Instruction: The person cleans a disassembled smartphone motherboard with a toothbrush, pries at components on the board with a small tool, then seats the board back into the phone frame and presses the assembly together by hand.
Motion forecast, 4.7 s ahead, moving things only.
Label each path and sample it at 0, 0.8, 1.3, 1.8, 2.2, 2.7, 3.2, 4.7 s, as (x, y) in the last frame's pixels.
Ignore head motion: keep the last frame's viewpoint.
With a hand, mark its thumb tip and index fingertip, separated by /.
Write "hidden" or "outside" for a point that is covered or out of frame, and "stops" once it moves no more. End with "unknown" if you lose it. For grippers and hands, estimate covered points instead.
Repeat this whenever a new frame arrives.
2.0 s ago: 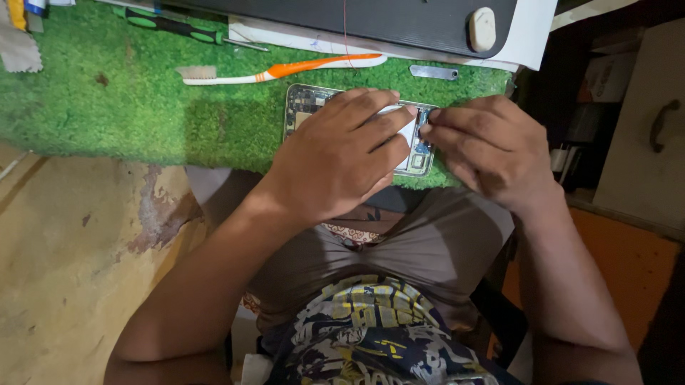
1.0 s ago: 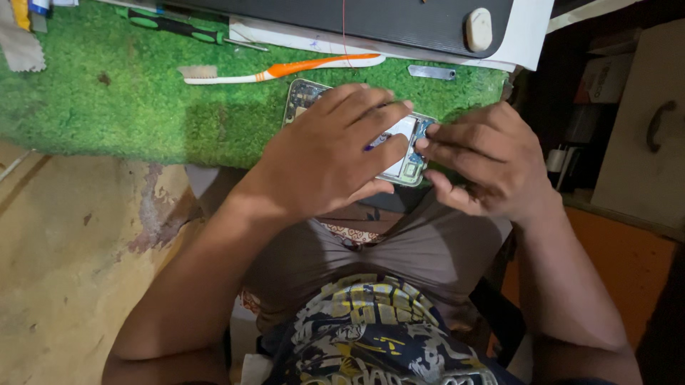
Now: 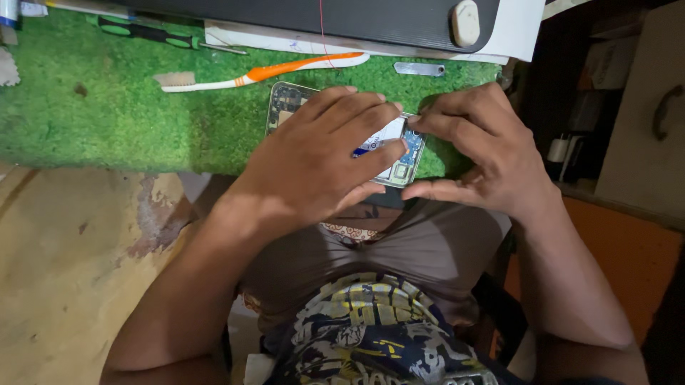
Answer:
opened smartphone with exposed battery and boards: (345, 135) (344, 133) (345, 133) (345, 133) (345, 130) (348, 129) (373, 155) (399, 194)
left hand: (379, 183)/(398, 143) (375, 189)/(391, 144) (373, 189)/(396, 143) (374, 189)/(395, 144) (371, 190)/(394, 146) (378, 183)/(402, 110) (425, 190)/(377, 84) (390, 151)/(410, 128)
right hand: (404, 200)/(418, 125) (407, 200)/(412, 127) (402, 201)/(413, 127) (402, 203)/(412, 126) (401, 198)/(414, 127) (401, 185)/(436, 113) (430, 134)/(444, 92) (415, 146)/(436, 126)

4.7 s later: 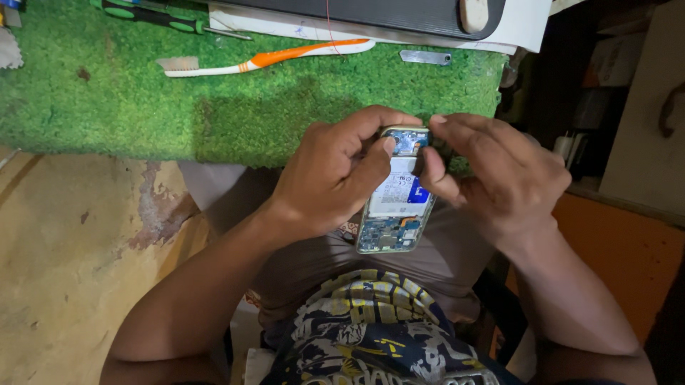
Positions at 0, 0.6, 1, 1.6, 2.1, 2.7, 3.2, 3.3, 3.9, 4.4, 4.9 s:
left hand: (394, 146)/(415, 123) (397, 141)/(414, 131) (403, 151)/(421, 132) (403, 151)/(410, 149) (397, 144)/(415, 131) (398, 146)/(399, 146) (399, 142)/(398, 144) (398, 142)/(395, 147) (401, 143)/(395, 148) (404, 144)/(395, 149) (397, 140)/(408, 140)
right hand: (420, 142)/(441, 122) (431, 149)/(435, 120) (424, 155)/(427, 122) (426, 154)/(425, 132) (450, 132)/(435, 111) (431, 144)/(426, 123) (432, 141)/(425, 121) (431, 141)/(424, 121) (424, 150)/(426, 123) (426, 146)/(423, 127) (431, 138)/(425, 114)

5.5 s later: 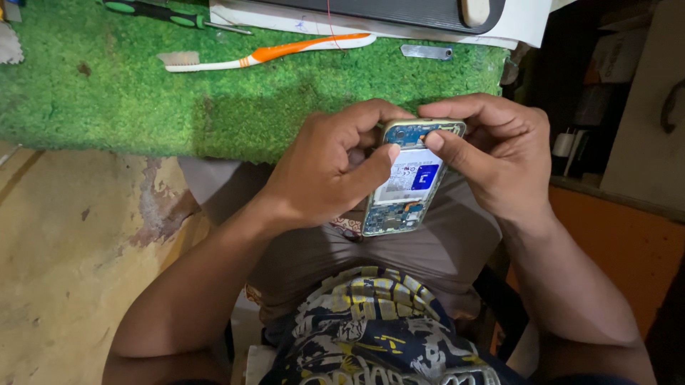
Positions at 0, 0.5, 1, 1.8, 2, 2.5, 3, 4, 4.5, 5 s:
opened smartphone with exposed battery and boards: (409, 179) (407, 180) (408, 181) (412, 183) (405, 182) (400, 182) (405, 177) (410, 171) (402, 164) (401, 161)
left hand: (395, 153)/(411, 128) (395, 147)/(419, 124) (395, 151)/(418, 121) (393, 131)/(417, 116) (396, 135)/(407, 114) (390, 140)/(398, 113) (386, 129)/(403, 103) (375, 158)/(418, 89) (381, 140)/(417, 85) (376, 151)/(421, 81)
right hand: (431, 137)/(429, 110) (432, 136)/(430, 111) (426, 139)/(428, 111) (425, 136)/(428, 116) (423, 140)/(431, 129) (418, 142)/(425, 129) (431, 130)/(438, 116) (441, 125)/(450, 115) (442, 127)/(457, 119) (444, 128)/(458, 123)

